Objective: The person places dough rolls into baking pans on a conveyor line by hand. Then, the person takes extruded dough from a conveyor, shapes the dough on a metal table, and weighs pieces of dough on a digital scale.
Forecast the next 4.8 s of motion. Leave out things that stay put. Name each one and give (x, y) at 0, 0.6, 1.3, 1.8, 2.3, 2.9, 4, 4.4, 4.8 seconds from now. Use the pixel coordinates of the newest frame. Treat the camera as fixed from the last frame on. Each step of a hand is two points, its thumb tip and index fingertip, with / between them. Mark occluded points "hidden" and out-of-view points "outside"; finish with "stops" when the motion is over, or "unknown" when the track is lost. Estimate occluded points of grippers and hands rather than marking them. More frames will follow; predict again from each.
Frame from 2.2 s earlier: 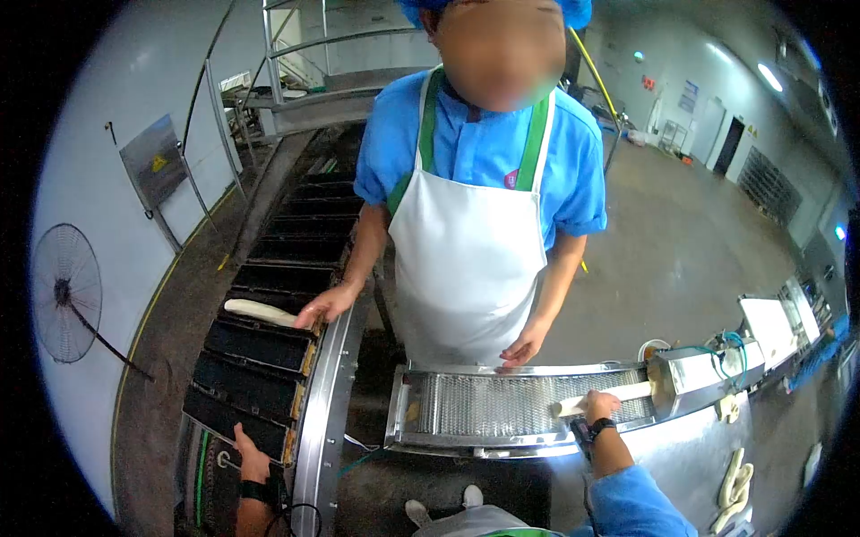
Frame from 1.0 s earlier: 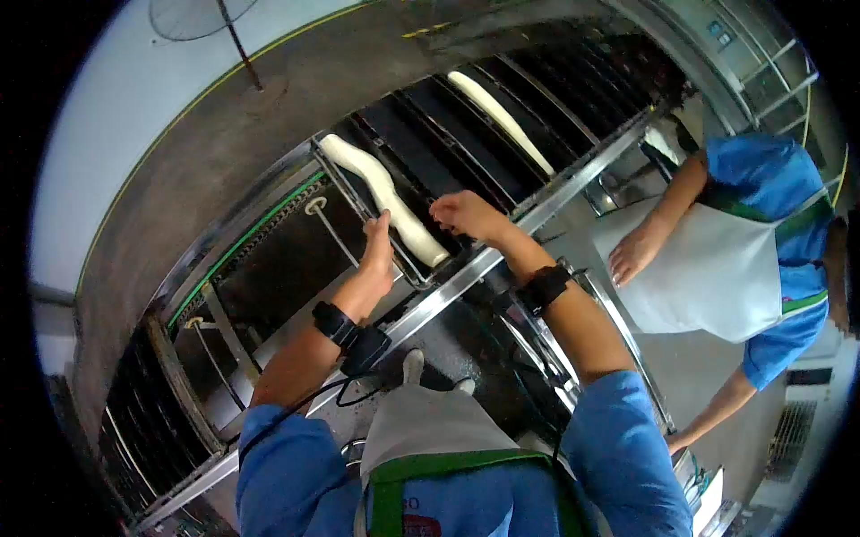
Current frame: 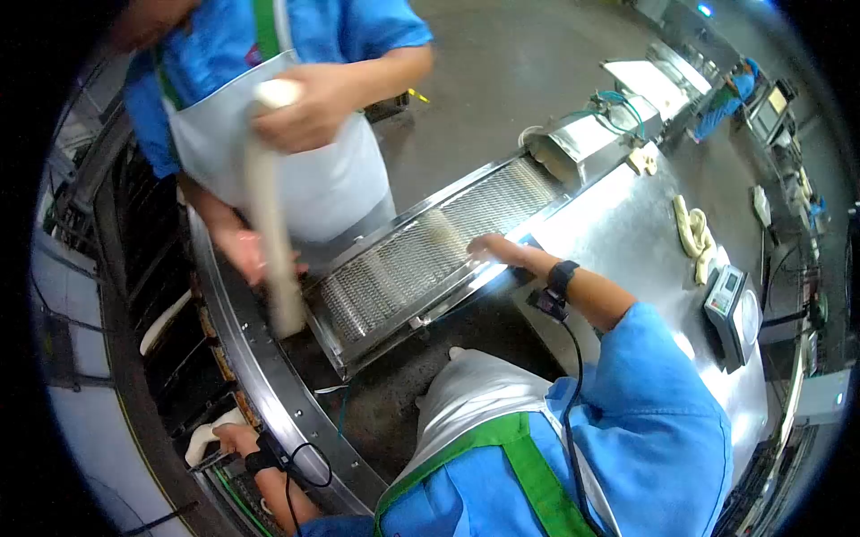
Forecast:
long dough roll: hidden hidden (530, 187) (526, 230) (530, 311) (221, 503) (218, 489) (214, 479) (221, 465)
black slotted baking pan: (185, 369) (180, 359) (185, 365) (198, 407) (214, 466) (225, 506) (188, 474) (183, 444) (189, 440)
left hand: (225, 425)/(231, 436) (215, 420)/(218, 433) (220, 434)/(225, 445) (237, 480)/(246, 482) (258, 523)/(266, 530) outside (250, 534)/outside (239, 518)/(249, 527) (245, 515)/(256, 520)
right hand: (473, 258)/(468, 251) (525, 221)/(525, 220) (529, 204)/(535, 208) (524, 222)/(526, 214) (538, 298)/(528, 294) (227, 526)/(224, 512) (216, 509)/(217, 495) (223, 487)/(216, 471) (308, 417)/(291, 395)

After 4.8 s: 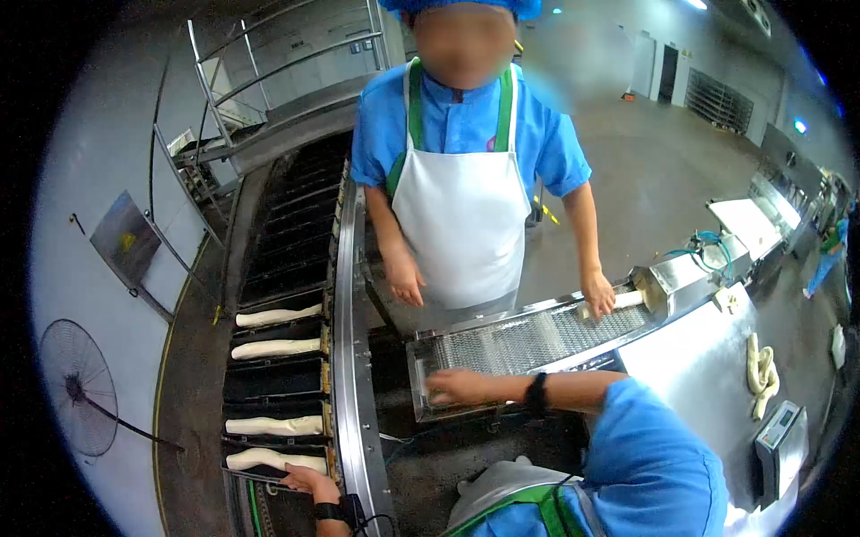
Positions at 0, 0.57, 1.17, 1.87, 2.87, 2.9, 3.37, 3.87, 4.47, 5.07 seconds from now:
long dough roll: hidden hidden hidden hidden hidden hidden hidden hidden (615, 336) (619, 357)
black slotted baking pan: (275, 384) (304, 363) (283, 398) (292, 464) (303, 520) (303, 521) (292, 536) outside stops
left hand: (285, 466)/(287, 477) (296, 440)/(303, 455) (285, 478)/(289, 485) (302, 526)/(287, 524) (318, 531)/(325, 520) (323, 534)/(333, 522) (288, 513)/(292, 513) (320, 426)/(305, 414) (331, 504)/(306, 487) outside
right hand: (438, 403)/(429, 384) (632, 320)/(637, 315) (636, 360)/(638, 356) (634, 370)/(635, 370) (600, 369)/(602, 369) (599, 369)/(602, 369) (608, 371)/(613, 370) (634, 370)/(639, 365) (616, 344)/(619, 339) (604, 362)/(607, 360)

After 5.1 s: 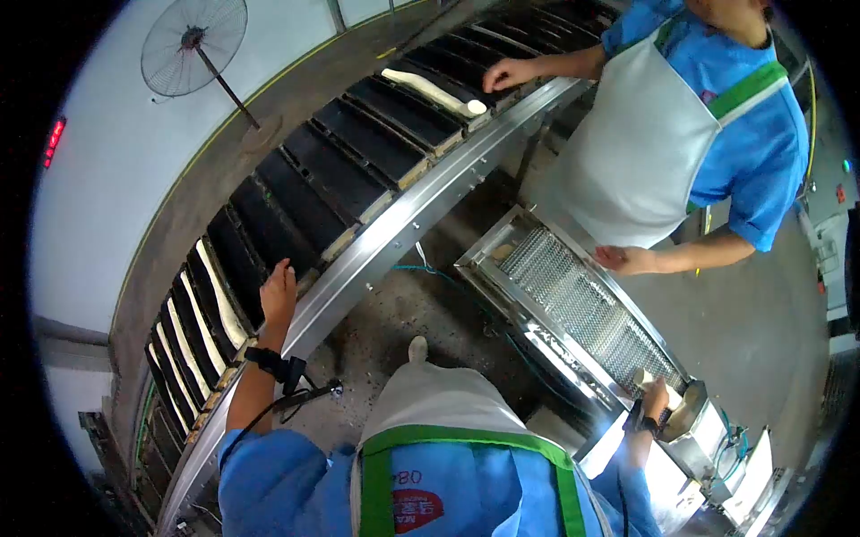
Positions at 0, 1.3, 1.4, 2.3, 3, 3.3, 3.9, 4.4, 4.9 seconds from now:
long dough roll: (658, 389) (361, 145) (393, 142) (393, 142) (393, 142) (393, 142) (393, 142) hidden hidden
long dough roll: hidden hidden hidden hidden hidden hidden (698, 368) (697, 350) (708, 384)
black slotted baking pan: (457, 74) (390, 120) (386, 123) (424, 91) (473, 95) (446, 98) (453, 95) hidden hidden
left hand: (293, 271)/(287, 259) (330, 190)/(337, 192) (331, 183)/(339, 186) (369, 154)/(375, 160) (429, 155)/(416, 141) (410, 170)/(391, 163) (427, 160)/(416, 152) (537, 162)/(530, 149) (580, 157)/(578, 146)
right hand: (653, 379)/(653, 380) (372, 150)/(376, 142) (367, 156)/(374, 149) (583, 242)/(576, 240) (661, 376)/(656, 374) (648, 392)/(643, 390) (673, 365)/(670, 364) (699, 340)/(699, 363) (713, 389)/(717, 383)

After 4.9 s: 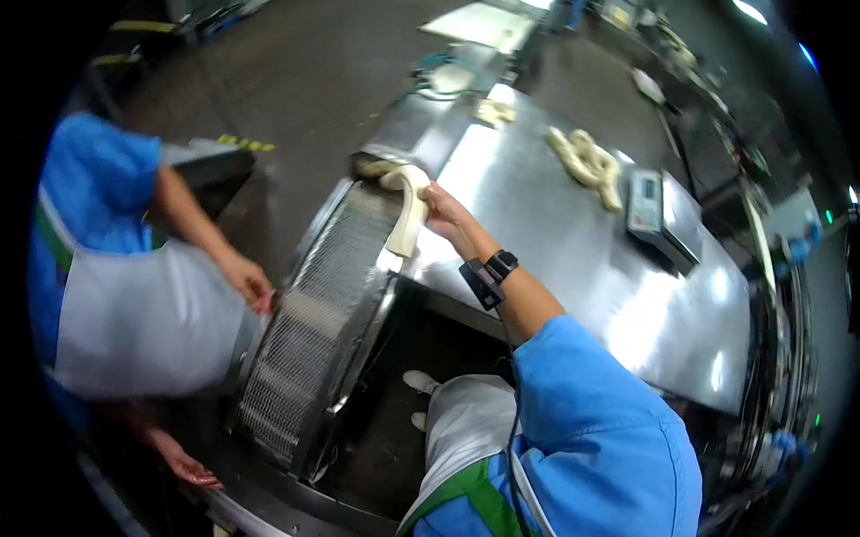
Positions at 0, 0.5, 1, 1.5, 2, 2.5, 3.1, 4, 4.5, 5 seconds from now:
long dough roll: (413, 199) (705, 191) (688, 185) (668, 193) (702, 179) (677, 211) (562, 232) stops
long dough roll: hidden hidden hidden hidden hidden hidden hidden (387, 208) (382, 213) (359, 261)
left hand: (219, 517)/(208, 506) (267, 323)/(258, 301) (418, 231)/(413, 212) (439, 249)/(436, 222) (430, 253)/(425, 231) (427, 303)/(410, 281) (391, 272)/(380, 263) (384, 228)/(358, 217) (379, 234)/(367, 222) (339, 298)/(340, 289)
right hand: (417, 195)/(410, 182) (723, 194)/(715, 173) (699, 188)/(694, 181) (679, 214)/(684, 196) (740, 160)/(761, 155) (669, 216)/(676, 204) (551, 219)/(549, 209) (487, 237)/(480, 243) (490, 249)/(483, 255) (370, 256)/(359, 241)

